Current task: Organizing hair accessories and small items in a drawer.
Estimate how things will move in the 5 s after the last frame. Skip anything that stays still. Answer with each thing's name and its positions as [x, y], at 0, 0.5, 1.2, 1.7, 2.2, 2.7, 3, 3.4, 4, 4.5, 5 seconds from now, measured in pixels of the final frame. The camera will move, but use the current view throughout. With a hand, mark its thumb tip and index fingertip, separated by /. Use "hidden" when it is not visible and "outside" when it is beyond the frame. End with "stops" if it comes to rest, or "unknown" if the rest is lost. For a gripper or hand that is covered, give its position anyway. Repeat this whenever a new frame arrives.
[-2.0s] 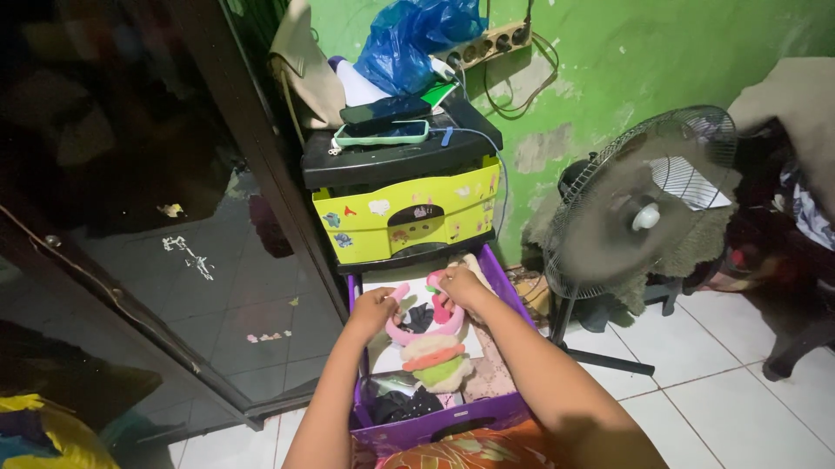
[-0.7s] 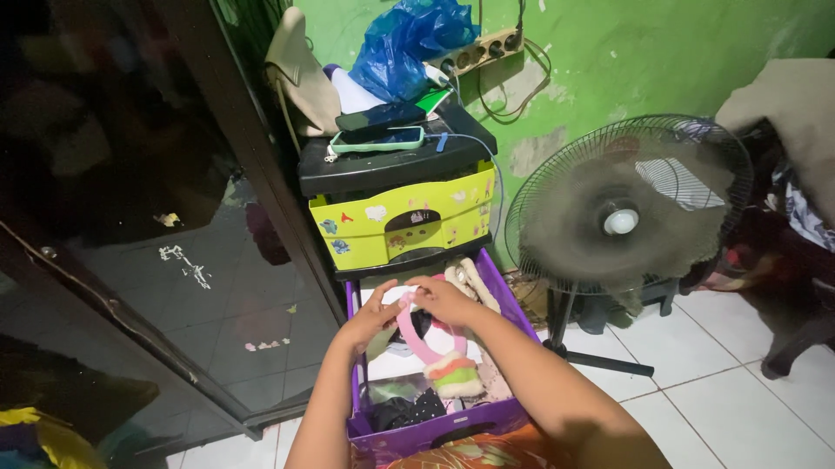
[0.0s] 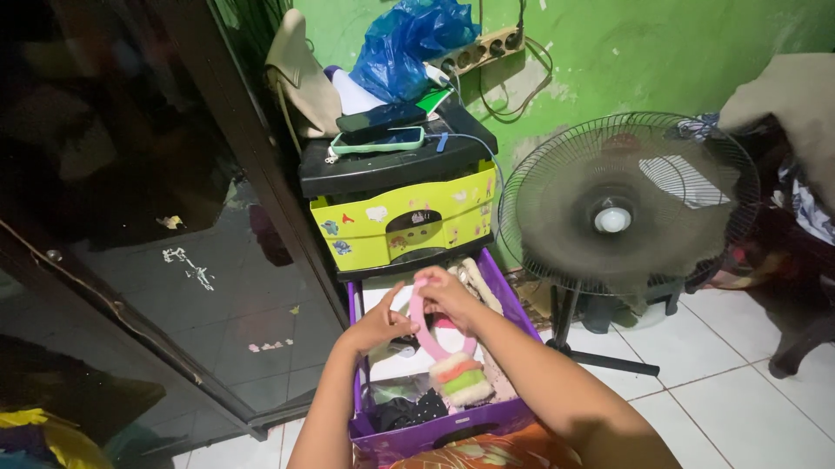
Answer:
pink headband with plush burger: [446, 343] [440, 340] [425, 329] [428, 342] [427, 342] [428, 343] [425, 342] [418, 345] [418, 351] [416, 346] [407, 332]
left hand: [417, 328]/[403, 285] [411, 321]/[409, 329] [405, 312]/[413, 305] [411, 323]/[423, 318] [412, 322]/[423, 318] [413, 322]/[423, 317] [413, 324]/[423, 317] [400, 306]/[411, 313] [402, 313]/[407, 318] [395, 314]/[405, 313] [385, 315]/[395, 301]
right hand: [418, 291]/[416, 278] [427, 274]/[424, 273] [433, 270]/[426, 265] [422, 284]/[421, 287] [419, 291]/[417, 293] [423, 285]/[420, 282] [423, 287]/[421, 281] [415, 298]/[411, 294] [411, 298]/[414, 304] [424, 277]/[414, 277] [399, 333]/[390, 308]

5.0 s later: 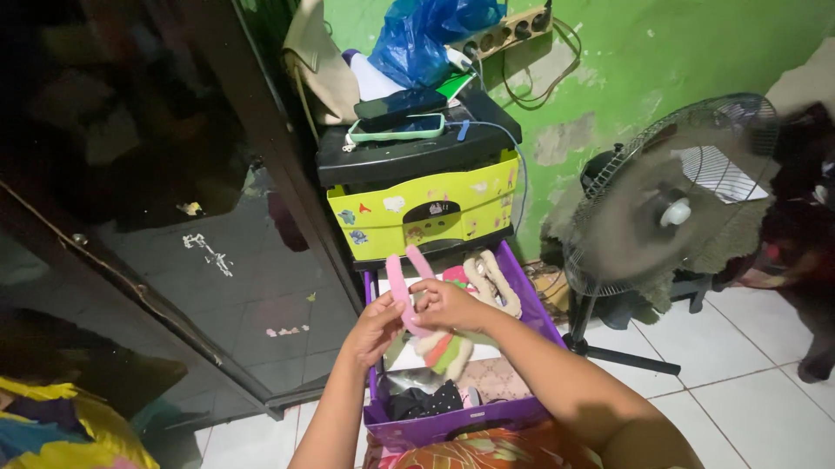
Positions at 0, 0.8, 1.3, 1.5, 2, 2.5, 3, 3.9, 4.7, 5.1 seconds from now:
pink headband with plush burger: [424, 320] [413, 298] [411, 292] [412, 294] [417, 302] [424, 302] [421, 303] [438, 287] [441, 288] [443, 274]
left hand: [403, 302]/[413, 289] [393, 296]/[398, 294] [402, 303]/[400, 304] [402, 305]/[402, 308] [412, 312]/[404, 294] [411, 311]/[408, 306] [404, 304]/[401, 303] [402, 308]/[392, 287] [401, 312]/[391, 287] [390, 296]/[366, 282]
right hand: [416, 321]/[408, 295] [419, 304]/[414, 298] [416, 317]/[416, 312] [415, 317]/[416, 315] [423, 313]/[414, 297] [421, 317]/[420, 308] [417, 313]/[415, 299] [418, 316]/[414, 303] [415, 324]/[425, 323] [425, 301]/[425, 300]

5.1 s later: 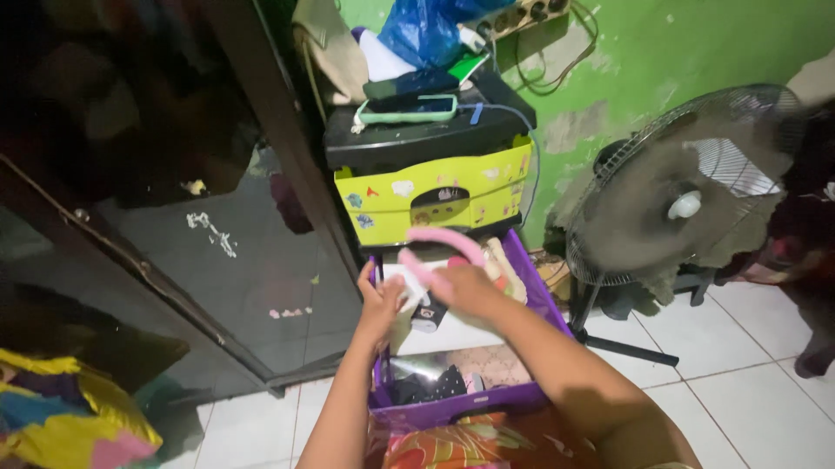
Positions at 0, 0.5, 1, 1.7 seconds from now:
pink headband with plush burger: [453, 259] [452, 287] [447, 310] [437, 325]
left hand: [398, 280]/[373, 265] [378, 273]/[371, 260] [414, 283]/[382, 253] [408, 288]/[388, 258]
right hand: [433, 286]/[433, 286] [416, 316]/[425, 313] [444, 296]/[447, 265] [454, 306]/[455, 300]

